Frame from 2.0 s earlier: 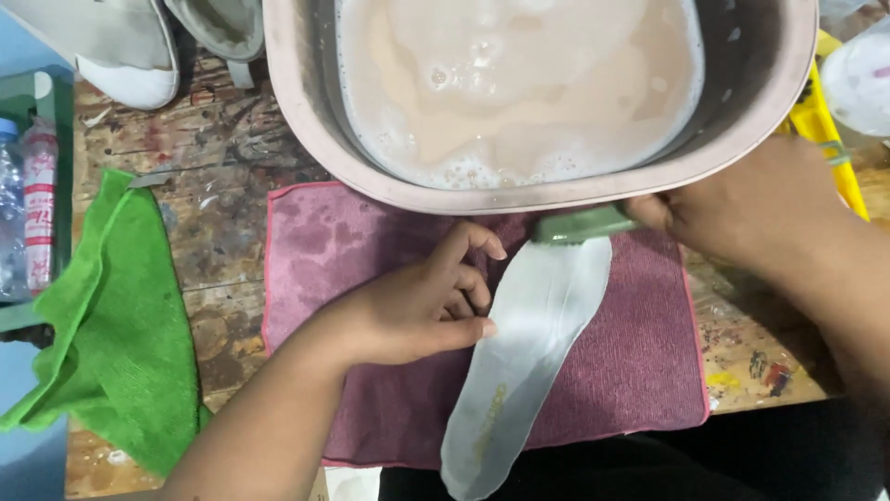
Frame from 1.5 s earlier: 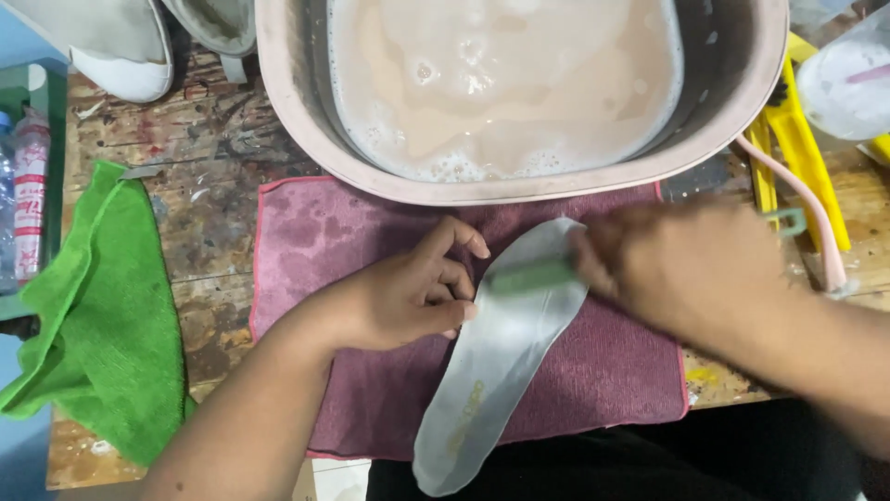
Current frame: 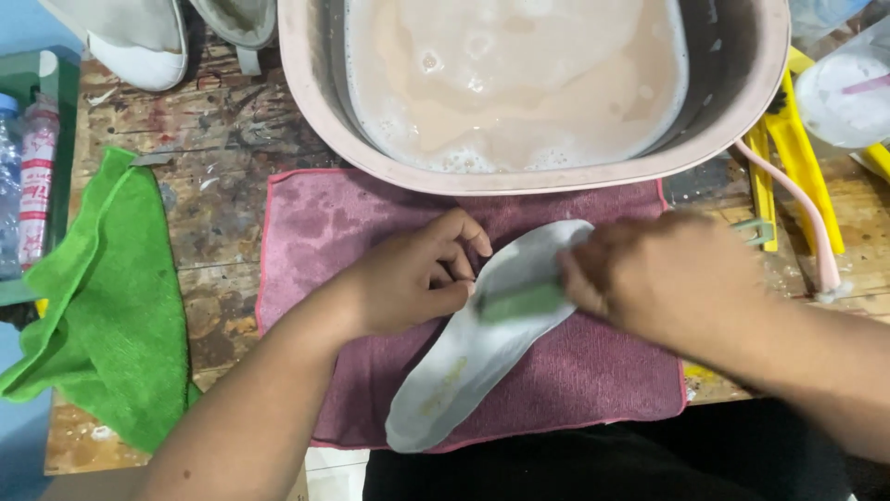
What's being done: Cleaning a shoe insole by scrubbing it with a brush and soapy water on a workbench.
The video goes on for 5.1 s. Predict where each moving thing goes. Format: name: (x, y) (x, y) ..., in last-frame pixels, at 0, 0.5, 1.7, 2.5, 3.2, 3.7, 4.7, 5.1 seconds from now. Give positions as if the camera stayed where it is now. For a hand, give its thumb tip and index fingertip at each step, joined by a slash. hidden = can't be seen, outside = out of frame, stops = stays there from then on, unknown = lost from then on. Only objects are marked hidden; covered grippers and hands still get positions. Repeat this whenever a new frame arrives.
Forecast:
green scrub brush: (570, 291) (593, 277) (572, 240) (511, 339) (528, 305) (568, 323) (578, 276) (549, 298)
left hand: (462, 293)/(482, 263) (461, 290)/(476, 267) (459, 283)/(473, 256) (419, 377)/(435, 282) (437, 390)/(449, 270) (441, 385)/(489, 260) (442, 388)/(484, 256) (440, 387)/(482, 248)
right hand: (557, 258)/(603, 267) (576, 261)/(668, 278) (568, 213)/(608, 226) (501, 319)/(544, 325) (521, 266)/(572, 293) (539, 304)/(557, 298) (569, 246)/(608, 252) (529, 269)/(592, 298)

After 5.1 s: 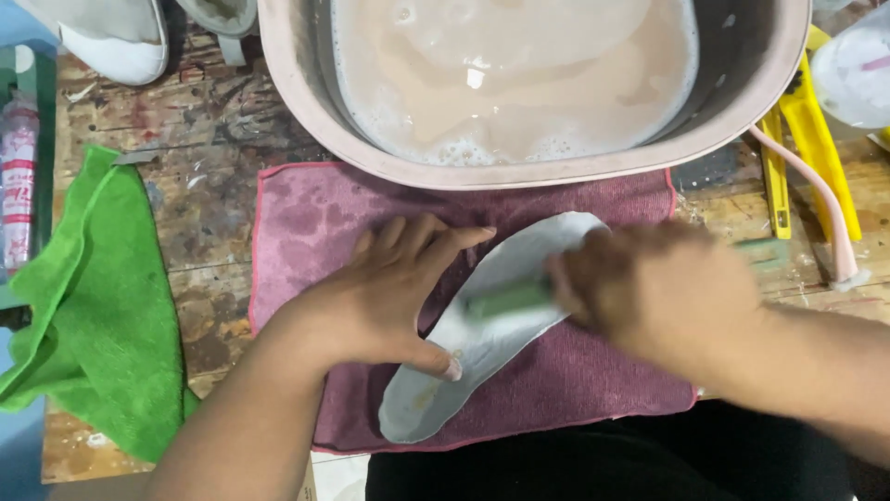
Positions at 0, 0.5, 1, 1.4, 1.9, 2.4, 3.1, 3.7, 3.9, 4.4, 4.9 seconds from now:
green scrub brush: (559, 289) (560, 306) (643, 216) (643, 222) (569, 317) (586, 251) (573, 333) (632, 297) (637, 299) (638, 255) (539, 359)
left hand: (447, 383)/(487, 238) (443, 385)/(486, 237) (449, 385)/(485, 243) (448, 385)/(486, 243) (446, 387)/(484, 245) (443, 381)/(486, 239) (446, 384)/(492, 239) (452, 392)/(507, 263) (451, 388)/(506, 257) (454, 384)/(495, 233) (450, 388)/(488, 223)
right hand: (538, 259)/(604, 288) (541, 277)/(587, 289) (637, 191)/(727, 194) (633, 201)/(731, 218) (551, 294)/(603, 300) (576, 222)/(633, 245) (565, 308)/(610, 335) (655, 273)/(685, 318) (649, 282)/(689, 321) (657, 231)/(690, 282) (543, 337)/(575, 356)

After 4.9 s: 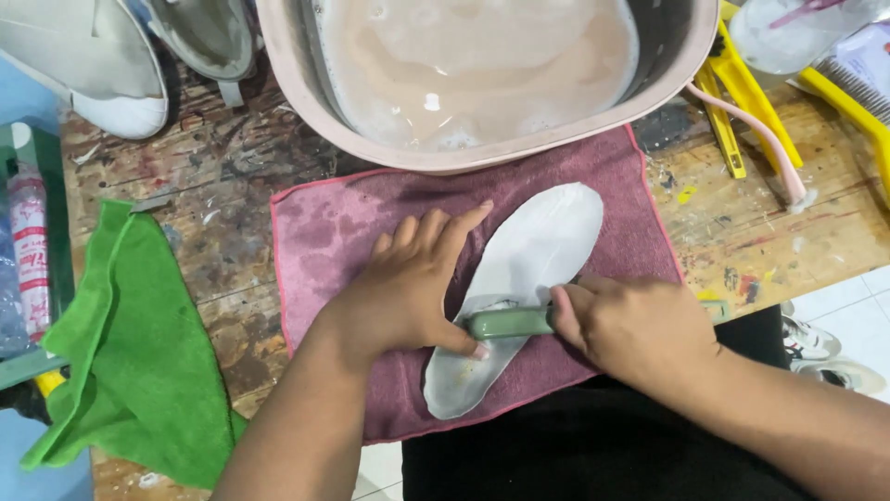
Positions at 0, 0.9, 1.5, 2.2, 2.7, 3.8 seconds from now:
white shoe insole: (508, 295) (510, 301) (511, 303) (512, 294) (512, 293) (523, 247)
green scrub brush: (553, 320) (621, 212) (687, 210) (673, 253) (671, 250) (740, 204)
left hand: (480, 359)/(486, 205) (483, 360)/(491, 210) (518, 335)/(505, 211) (509, 259)/(498, 232) (506, 263)/(500, 237) (494, 261)/(493, 216)
right hand: (553, 299)/(585, 312) (615, 202)/(663, 240) (703, 177)/(709, 242) (693, 260)/(660, 290) (688, 257)/(656, 288) (744, 212)/(710, 230)

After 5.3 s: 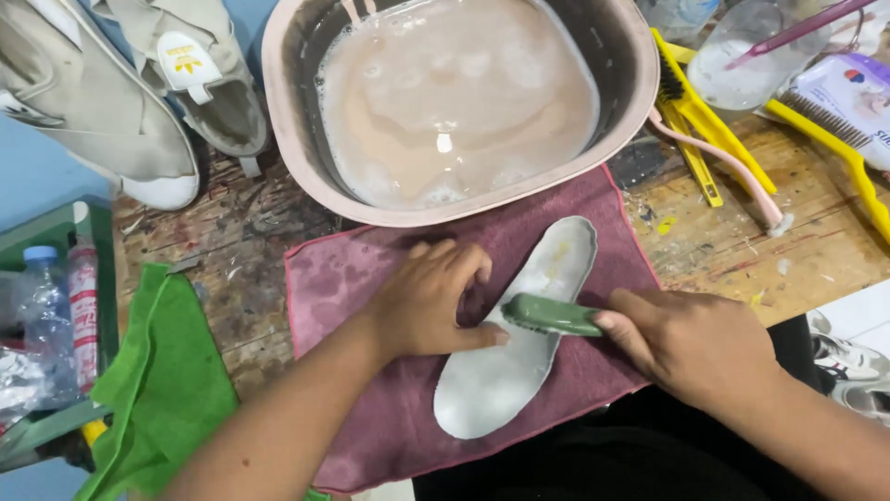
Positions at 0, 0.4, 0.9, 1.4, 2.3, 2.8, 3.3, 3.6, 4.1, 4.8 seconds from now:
white shoe insole: (520, 334) (514, 331) (519, 333) (518, 332) (522, 330) (522, 330) (521, 328) (521, 329) (518, 327) (497, 318)
green scrub brush: (595, 321) (583, 311) (604, 276) (594, 266) (606, 243) (641, 266) (594, 356) (636, 270) (711, 235) (576, 119)
left hand: (507, 343)/(480, 287) (500, 350)/(466, 282) (502, 356)/(467, 287) (499, 361)/(465, 287) (496, 361)/(468, 286) (494, 358)/(467, 287) (493, 357)/(469, 289) (497, 359)/(471, 289) (498, 341)/(480, 298) (472, 306)/(461, 307)
right hand: (602, 324)/(626, 322) (587, 310)/(623, 316) (606, 263)/(659, 288) (595, 257)/(641, 280) (602, 250)/(652, 273) (638, 265)/(674, 284) (601, 328)/(633, 335) (637, 274)/(678, 295) (732, 214)/(713, 241) (609, 123)/(590, 114)

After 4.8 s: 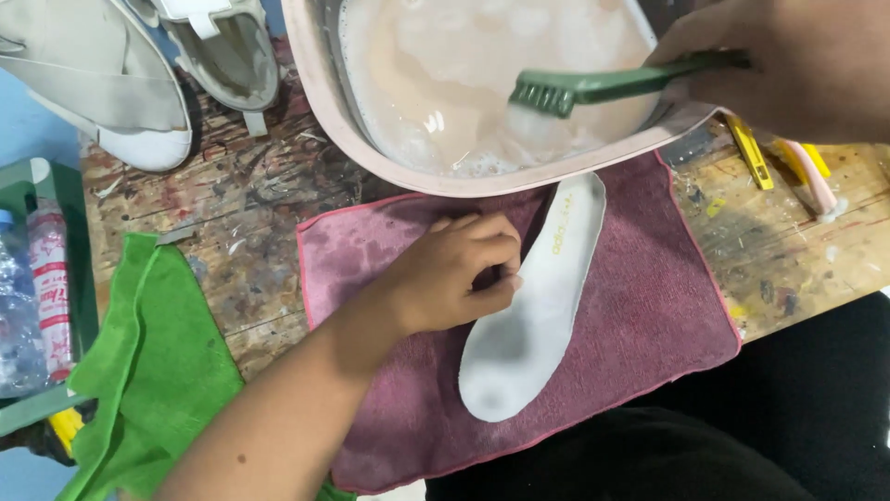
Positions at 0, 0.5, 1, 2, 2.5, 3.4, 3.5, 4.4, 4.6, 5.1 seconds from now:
white shoe insole: (540, 299) (535, 307) (533, 306) (534, 285) (534, 290) (538, 286) (535, 288) (549, 282) (550, 277) (554, 276)
green scrub brush: (640, 81) (649, 252) (618, 239) (598, 284) (624, 237) (656, 192) (653, 206) (632, 272) stops
left hand: (512, 285)/(498, 286) (506, 295)/(491, 292) (510, 298)/(494, 295) (502, 293)/(479, 292) (501, 295)/(482, 291) (499, 294)/(476, 288) (500, 294)/(477, 289) (515, 284)/(559, 229) (524, 274)/(558, 225) (525, 261)/(544, 242)
right hand: (679, 86)/(656, 76) (694, 265)/(662, 241) (625, 222)/(648, 214) (593, 256)/(618, 249) (623, 220)/(647, 211) (656, 179)/(651, 118) (649, 198)/(679, 190) (610, 248)/(644, 246) (612, 249)/(643, 247) (613, 253)/(637, 251)

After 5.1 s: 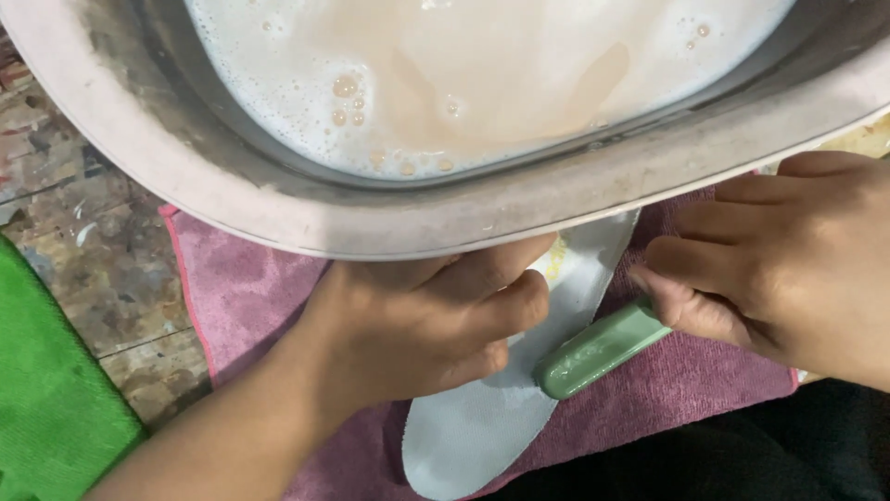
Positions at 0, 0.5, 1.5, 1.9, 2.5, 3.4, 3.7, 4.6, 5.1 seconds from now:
white shoe insole: (528, 341) (538, 344) (523, 350) (516, 346) (495, 350) (479, 377) (483, 371) (485, 350) (490, 351)
green scrub brush: (659, 316) (656, 325) (683, 260) (621, 344) (703, 151) (589, 316) (653, 213) (560, 374) (580, 340)
left hand: (487, 301)/(516, 285) (544, 247)/(551, 231) (493, 335)/(449, 281) (482, 390)/(451, 298) (471, 397)/(457, 276) (458, 435)/(483, 256) (457, 427)/(482, 247) (449, 438)/(446, 256) (426, 464)/(461, 251)
right hand: (633, 277)/(672, 268) (630, 283)/(683, 279) (681, 214)/(702, 220) (622, 330)/(665, 299) (698, 144)/(755, 182) (605, 289)/(664, 317) (645, 200)/(699, 230) (577, 330)/(637, 356) (593, 304)/(641, 325)

